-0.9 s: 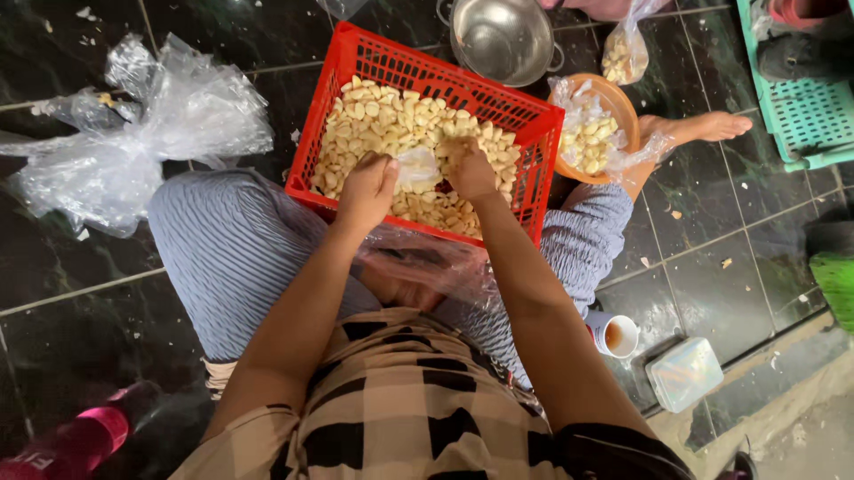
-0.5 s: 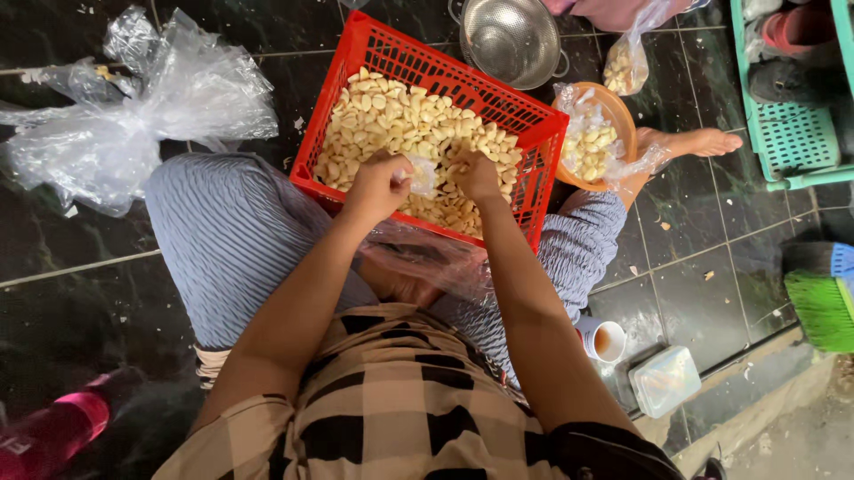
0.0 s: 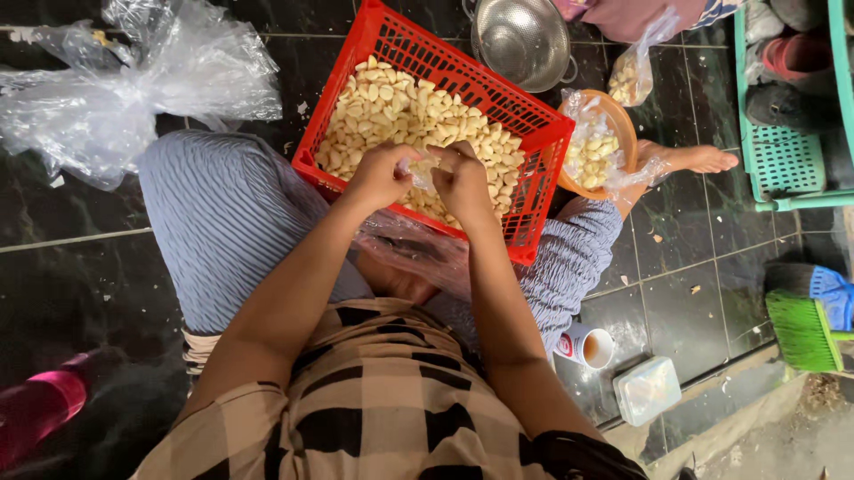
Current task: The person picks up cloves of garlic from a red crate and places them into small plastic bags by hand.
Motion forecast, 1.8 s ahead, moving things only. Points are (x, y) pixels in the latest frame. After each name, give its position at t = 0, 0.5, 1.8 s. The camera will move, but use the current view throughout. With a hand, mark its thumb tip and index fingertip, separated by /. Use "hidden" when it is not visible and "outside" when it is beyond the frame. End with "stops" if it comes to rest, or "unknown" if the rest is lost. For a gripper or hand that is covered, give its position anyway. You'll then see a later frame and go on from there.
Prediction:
right hand: (434, 172)/(428, 147) (429, 162)/(431, 144) (456, 172)/(446, 156)

